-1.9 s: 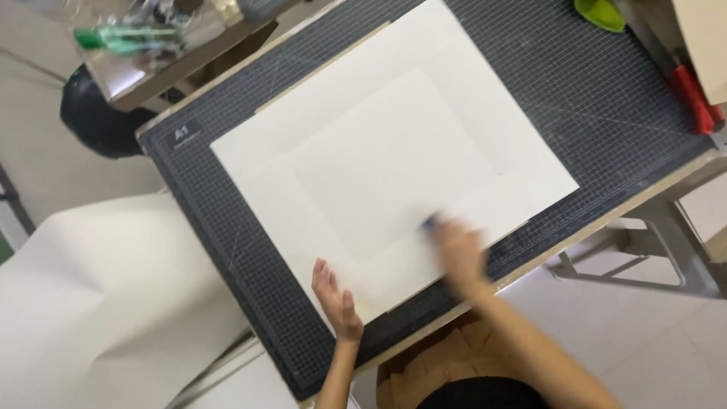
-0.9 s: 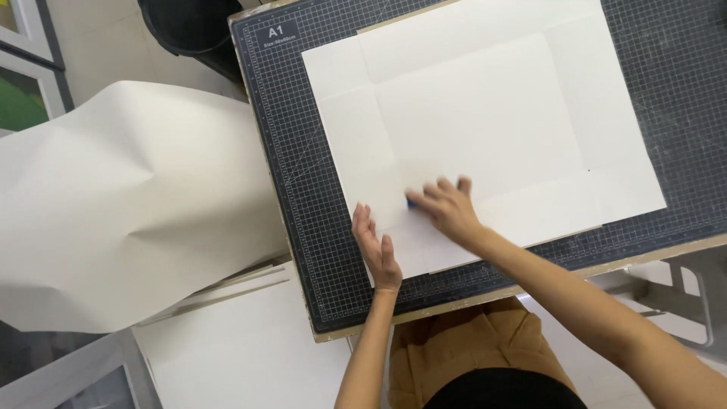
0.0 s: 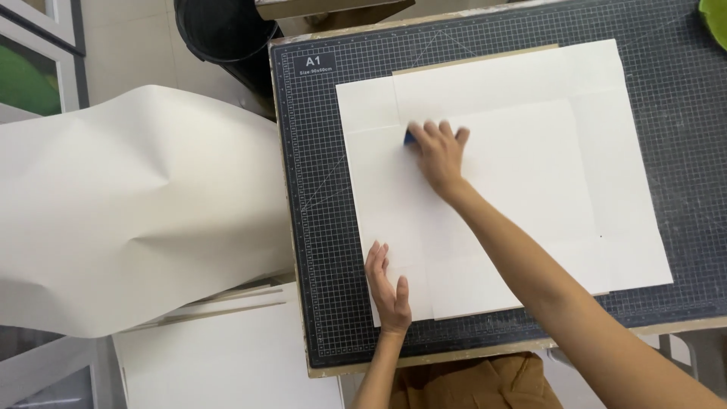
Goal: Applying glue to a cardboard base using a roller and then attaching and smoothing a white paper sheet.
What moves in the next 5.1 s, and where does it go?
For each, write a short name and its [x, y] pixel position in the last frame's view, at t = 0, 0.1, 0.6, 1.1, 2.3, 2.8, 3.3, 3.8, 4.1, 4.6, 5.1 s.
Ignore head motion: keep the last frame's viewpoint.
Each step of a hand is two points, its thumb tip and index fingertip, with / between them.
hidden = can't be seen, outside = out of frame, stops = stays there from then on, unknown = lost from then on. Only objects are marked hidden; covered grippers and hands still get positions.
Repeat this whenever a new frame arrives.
blue squeegee: [411, 136] [409, 118] [407, 112] [408, 108] [361, 256] [362, 247] [356, 250] [342, 129] [520, 92] [582, 97] [595, 164]
left hand: [404, 275]/[384, 246] [404, 276]/[385, 247] [402, 278]/[386, 248] [400, 276]/[386, 247] [376, 277]/[344, 255] [369, 288]/[339, 261] [357, 291]/[338, 260] [423, 261]/[398, 231] [424, 261]/[399, 231] [421, 265]/[396, 238] [419, 218]/[399, 191]
right hand: [414, 145]/[410, 133] [411, 130]/[409, 115] [414, 126]/[408, 116] [410, 126]/[409, 112] [373, 242]/[354, 230] [363, 252]/[371, 235] [362, 252]/[366, 235] [355, 132]/[360, 111] [503, 97]/[524, 78] [571, 107]/[594, 85] [593, 168]/[614, 148]

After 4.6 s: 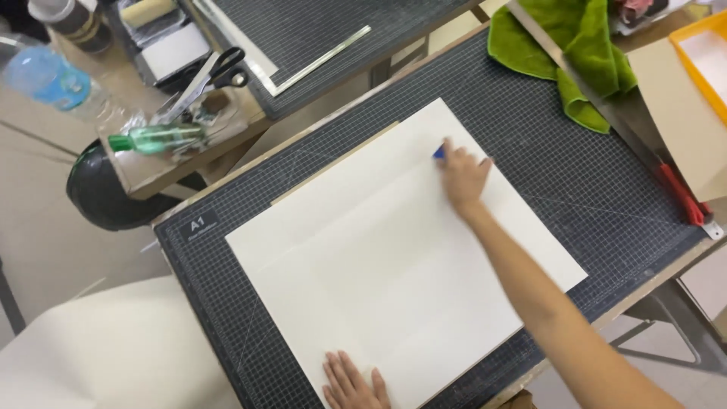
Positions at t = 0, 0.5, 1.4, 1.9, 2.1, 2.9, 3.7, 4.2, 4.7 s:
blue squeegee: [441, 152] [477, 204] [434, 152] [477, 206] [451, 177] [437, 155] [451, 180] [468, 202] [329, 268]
left hand: [374, 367]/[338, 353] [351, 324]/[322, 308] [350, 313]/[318, 298] [350, 316]/[317, 300] [350, 316]/[317, 300] [350, 315]/[319, 299] [350, 312]/[318, 298] [356, 317]/[321, 302] [329, 345]/[304, 323]
right hand: [437, 162]/[444, 141] [477, 208]/[485, 185] [433, 159]/[442, 137] [477, 210]/[474, 191] [458, 180]/[448, 168] [442, 159]/[434, 146] [451, 179]/[441, 165] [471, 200]/[457, 187] [344, 270]/[325, 263]

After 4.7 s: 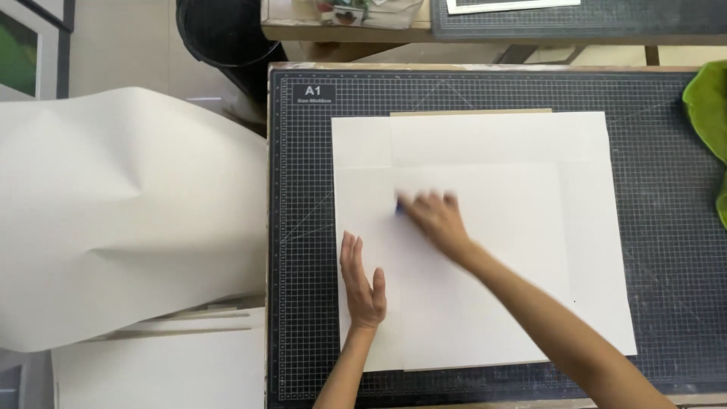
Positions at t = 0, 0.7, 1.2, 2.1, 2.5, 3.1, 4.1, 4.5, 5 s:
blue squeegee: [401, 206] [404, 198] [401, 166] [469, 311] [670, 327] [665, 320] [651, 367] [662, 351] [400, 340]
white paper sheet glued on cardboard base: [477, 236] [477, 236] [477, 236] [477, 236] [477, 236] [487, 254] [461, 331] [473, 296] [470, 276]
left hand: [377, 270]/[361, 238] [373, 272]/[360, 240] [376, 273]/[363, 240] [371, 274]/[358, 246] [362, 258]/[347, 240] [363, 284]/[350, 274] outside/[339, 387] [361, 340]/[346, 309] [362, 321]/[349, 289]
right hand: [412, 215]/[400, 199] [408, 201]/[402, 181] [403, 178]/[401, 156] [473, 321]/[479, 307] [678, 328]/[707, 323] [657, 305]/[666, 293] [627, 322]/[687, 315] [651, 343]/[694, 350] [400, 352]/[413, 324]

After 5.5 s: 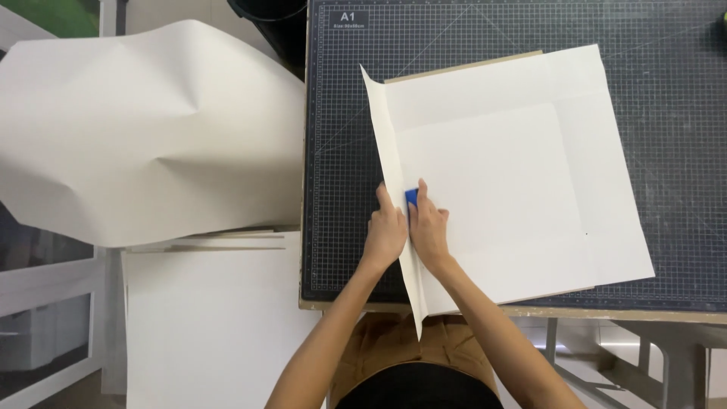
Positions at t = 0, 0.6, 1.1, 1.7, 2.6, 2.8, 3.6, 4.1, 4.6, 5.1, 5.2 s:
blue squeegee: [413, 201] [409, 134] [554, 139] [548, 111] [401, 149] [398, 183] [568, 227] [563, 217] [543, 160] [540, 108] [546, 94]
white paper sheet glued on cardboard base: [491, 183] [494, 183] [487, 191] [493, 188] [495, 181] [499, 185] [499, 185] [485, 183] [475, 190] [478, 187] [486, 178]
left hand: [398, 210]/[390, 182] [378, 205]/[353, 180] [453, 90]/[435, 65] [458, 87]/[459, 78] [456, 88]/[459, 72] [478, 82]/[483, 47] [618, 173]/[637, 140] [608, 166]/[628, 167] [612, 168]/[631, 171] [621, 160]/[638, 168] [632, 162]/[679, 155]
right hand: [411, 206]/[420, 182] [410, 126]/[422, 103] [558, 145]/[539, 137] [541, 116]/[530, 109] [379, 159]/[376, 161] [420, 179]/[410, 172] [566, 230]/[577, 216] [563, 222]/[575, 208] [540, 173]/[544, 164] [535, 109]/[544, 100] [550, 103]/[551, 98]

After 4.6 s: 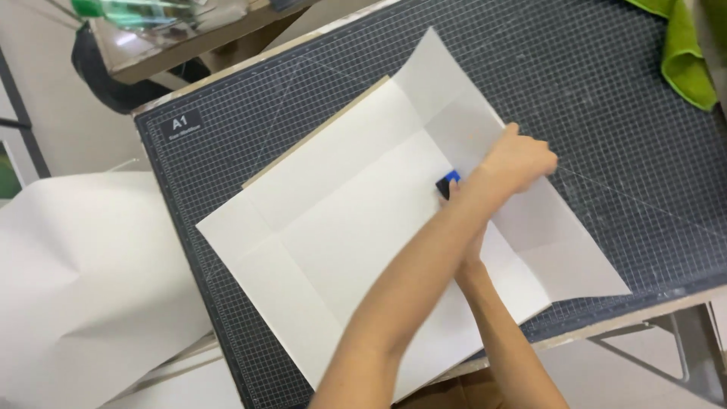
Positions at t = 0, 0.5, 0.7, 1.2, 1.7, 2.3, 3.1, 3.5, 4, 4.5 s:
blue squeegee: [450, 186] [420, 139] [417, 126] [499, 257] [492, 325] [472, 311] [295, 353] [338, 274] [313, 338] [318, 347]
white paper sheet glued on cardboard base: [392, 243] [394, 239] [389, 241] [389, 241] [380, 255] [382, 287] [374, 288] [356, 309] [354, 326] [352, 320]
left hand: [523, 176]/[544, 174] [525, 168]/[547, 172] [528, 183]/[572, 169] unknown
right hand: [448, 207]/[450, 196] [412, 146]/[418, 133] [423, 139]/[422, 131] [504, 243]/[527, 217] [484, 301]/[483, 293] [481, 316]/[460, 299] [313, 347]/[282, 345] [353, 278]/[335, 277] [324, 329]/[300, 334] [327, 337]/[305, 341]

